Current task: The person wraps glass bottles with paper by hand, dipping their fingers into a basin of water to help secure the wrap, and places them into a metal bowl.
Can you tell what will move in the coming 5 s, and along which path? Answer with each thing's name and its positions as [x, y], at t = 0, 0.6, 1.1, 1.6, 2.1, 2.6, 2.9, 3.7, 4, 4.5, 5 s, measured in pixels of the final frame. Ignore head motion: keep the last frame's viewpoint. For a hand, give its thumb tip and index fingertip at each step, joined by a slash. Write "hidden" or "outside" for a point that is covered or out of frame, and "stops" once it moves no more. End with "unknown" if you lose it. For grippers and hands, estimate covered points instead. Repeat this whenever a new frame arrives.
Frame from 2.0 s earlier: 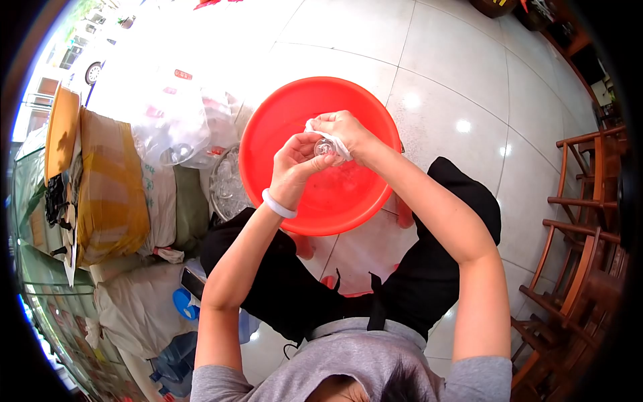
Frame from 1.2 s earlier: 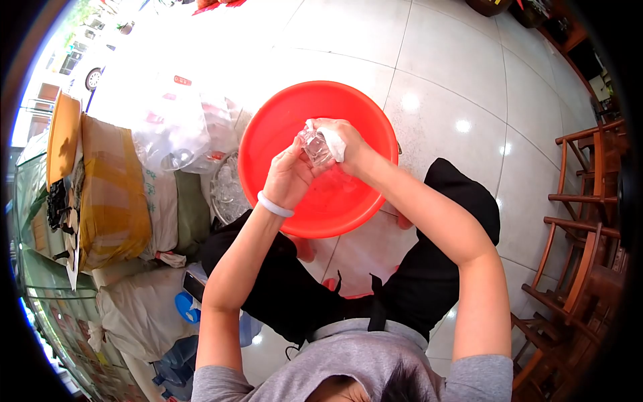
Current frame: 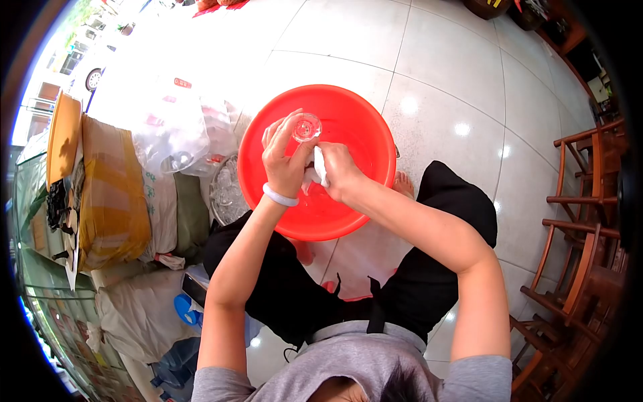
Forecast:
small clear glass bottle: [305, 129] [300, 145] [302, 158] [309, 161] [301, 163] [310, 160] [306, 161] [300, 155] [312, 170] [296, 148] [276, 146]
crumpled white paper wipe: [320, 166] [308, 154] [315, 149] [328, 157] [311, 161] [333, 172] [333, 164] [319, 153] [315, 150] [327, 145] [324, 151]
thin wooden toothpick: hidden hidden [291, 131] hidden hidden hidden hidden [299, 126] [292, 138] [300, 145] [306, 151]
left hand: [313, 142]/[302, 119] [311, 153]/[321, 152] [295, 142]/[314, 154] [318, 161]/[307, 147] [290, 141]/[307, 158] [318, 160]/[308, 150] [317, 158]/[306, 150] [280, 141]/[309, 155] [302, 148]/[323, 165] [286, 144]/[303, 143] [277, 144]/[288, 134]
right hand: [314, 145]/[305, 157] [292, 133]/[295, 138] [306, 130]/[312, 133] [314, 137]/[318, 149] [301, 144]/[305, 142] [316, 156]/[324, 156] [319, 147]/[316, 160] [314, 126]/[312, 133] [305, 133]/[311, 134] [320, 120]/[319, 129] [313, 128]/[309, 141]

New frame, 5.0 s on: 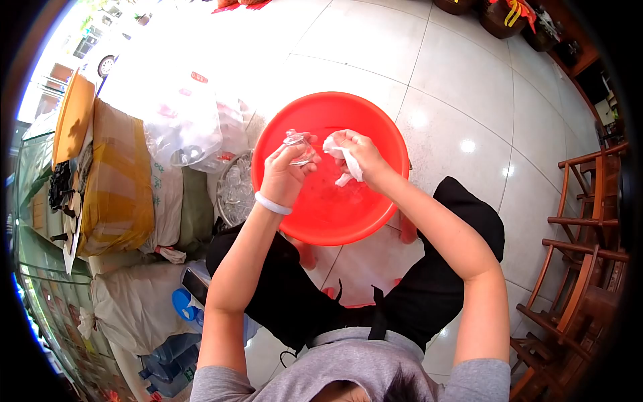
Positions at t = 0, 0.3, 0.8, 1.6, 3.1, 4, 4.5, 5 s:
small clear glass bottle: [297, 149] [306, 154] [298, 147] [287, 149] [302, 152] [313, 162] [323, 170] [328, 177]
crumpled white paper wipe: [344, 158] [357, 144] [322, 147] [334, 150] [315, 157] [316, 165] [318, 161] [322, 166]
left hand: [299, 147]/[310, 137] [302, 148]/[317, 143] [295, 142]/[305, 139] [282, 138]/[290, 135] [291, 139]/[322, 137] [310, 148]/[328, 147] [316, 154]/[332, 154] [318, 169]/[335, 165]
right hand: [334, 134]/[329, 147] [360, 116]/[338, 126] [334, 139]/[330, 141] [354, 133]/[341, 137] [313, 175]/[304, 168] [310, 173]/[317, 144] [329, 154]/[333, 155] [330, 162]/[335, 165]

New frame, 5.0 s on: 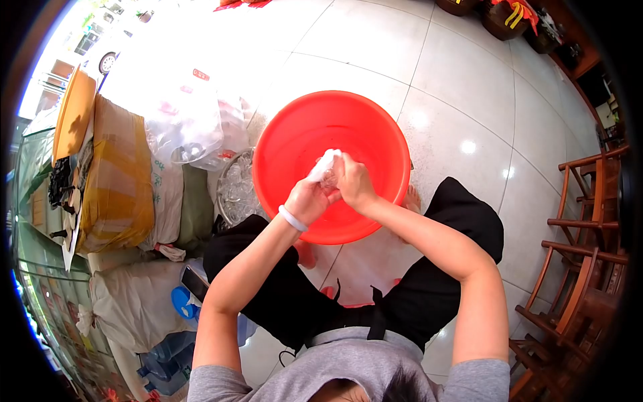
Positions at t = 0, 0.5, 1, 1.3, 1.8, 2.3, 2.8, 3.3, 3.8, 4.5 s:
small clear glass bottle: [330, 176] [320, 164] [309, 153] [332, 160] [313, 158] [318, 157] [321, 164] [325, 169] [322, 181] hidden
crumpled white paper wipe: [323, 165] [347, 139] [322, 160] [330, 158] [354, 134] [348, 174] [354, 178] [361, 175] [380, 179] [384, 174]
thin wooden toothpick: hidden hidden hidden hidden hidden hidden [334, 158] [341, 156] [366, 169] [364, 173]
left hand: [320, 167]/[337, 164] [317, 155]/[326, 151] [314, 155]/[312, 143] [338, 170]/[329, 149] [314, 157]/[316, 145] [321, 170]/[325, 149] [324, 177]/[331, 152] [329, 178]/[333, 155] [321, 180]/[319, 176] [323, 173]/[320, 171]
right hand: [331, 161]/[337, 164] [355, 123]/[346, 129] [337, 142]/[318, 148] [341, 142]/[324, 149] [349, 130]/[345, 120] [332, 152]/[336, 158] [345, 163]/[340, 166] [352, 159]/[348, 162] [378, 173]/[380, 172] [377, 177]/[378, 174]

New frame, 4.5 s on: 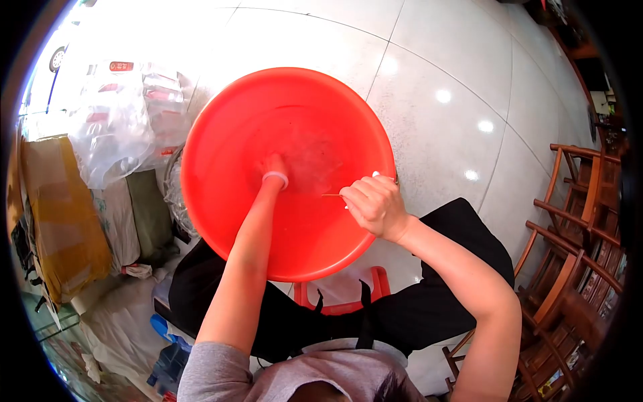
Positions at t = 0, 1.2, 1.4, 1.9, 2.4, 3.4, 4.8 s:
small clear glass bottle: hidden [273, 172] [269, 188] [267, 204] [279, 203] [286, 196] [271, 183]
left hand: [281, 160]/[278, 157] [277, 180]/[274, 164] [263, 195]/[266, 184] [268, 208]/[268, 192] [282, 207]/[280, 194] [292, 200]/[286, 183] [277, 183]/[269, 168]

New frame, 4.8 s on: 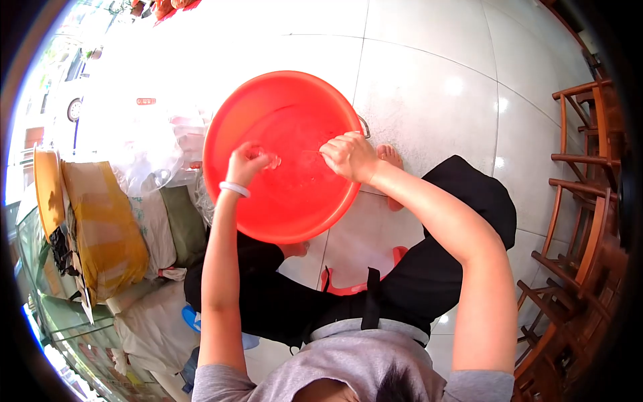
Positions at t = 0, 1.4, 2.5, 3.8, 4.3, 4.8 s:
small clear glass bottle: [267, 159] [268, 180] [201, 177] hidden hidden hidden
crumpled white paper wipe: hidden hidden [326, 168] [324, 164] [341, 136] [342, 135]
left hand: [270, 157]/[265, 149] [278, 175]/[265, 168] [209, 178]/[198, 172] [194, 123]/[194, 117] [325, 172]/[324, 167] [327, 184]/[324, 189]

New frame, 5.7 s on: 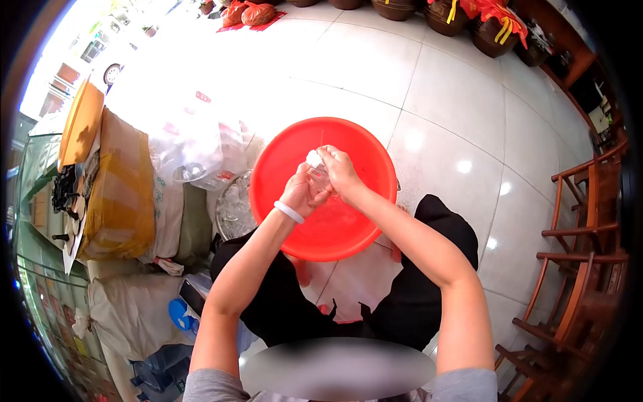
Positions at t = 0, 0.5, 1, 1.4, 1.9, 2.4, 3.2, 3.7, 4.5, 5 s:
crumpled white paper wipe: [315, 160] [297, 159] [297, 156] [300, 148] [323, 150] [333, 167] [318, 157] [327, 170] [317, 160] [322, 181]
small clear glass bottle: [318, 178] [307, 175] [309, 173] [311, 173] [315, 165] [327, 172] [315, 171] [307, 167] [305, 180] [297, 180]
left hand: [306, 160]/[327, 170] [293, 157]/[309, 153] [288, 158]/[311, 155] [295, 157]/[318, 153] [295, 155]/[320, 154] [313, 162]/[332, 162] [297, 155]/[325, 156] [294, 156]/[316, 156] [299, 164]/[316, 166] [292, 167]/[303, 168]
right hand: [319, 152]/[314, 160] [302, 170]/[303, 163] [307, 165]/[305, 161] [310, 161]/[306, 155] [331, 139]/[321, 144] [326, 143]/[318, 146] [324, 151]/[315, 153] [326, 150]/[321, 150] [323, 149]/[316, 148] [334, 156]/[328, 150]

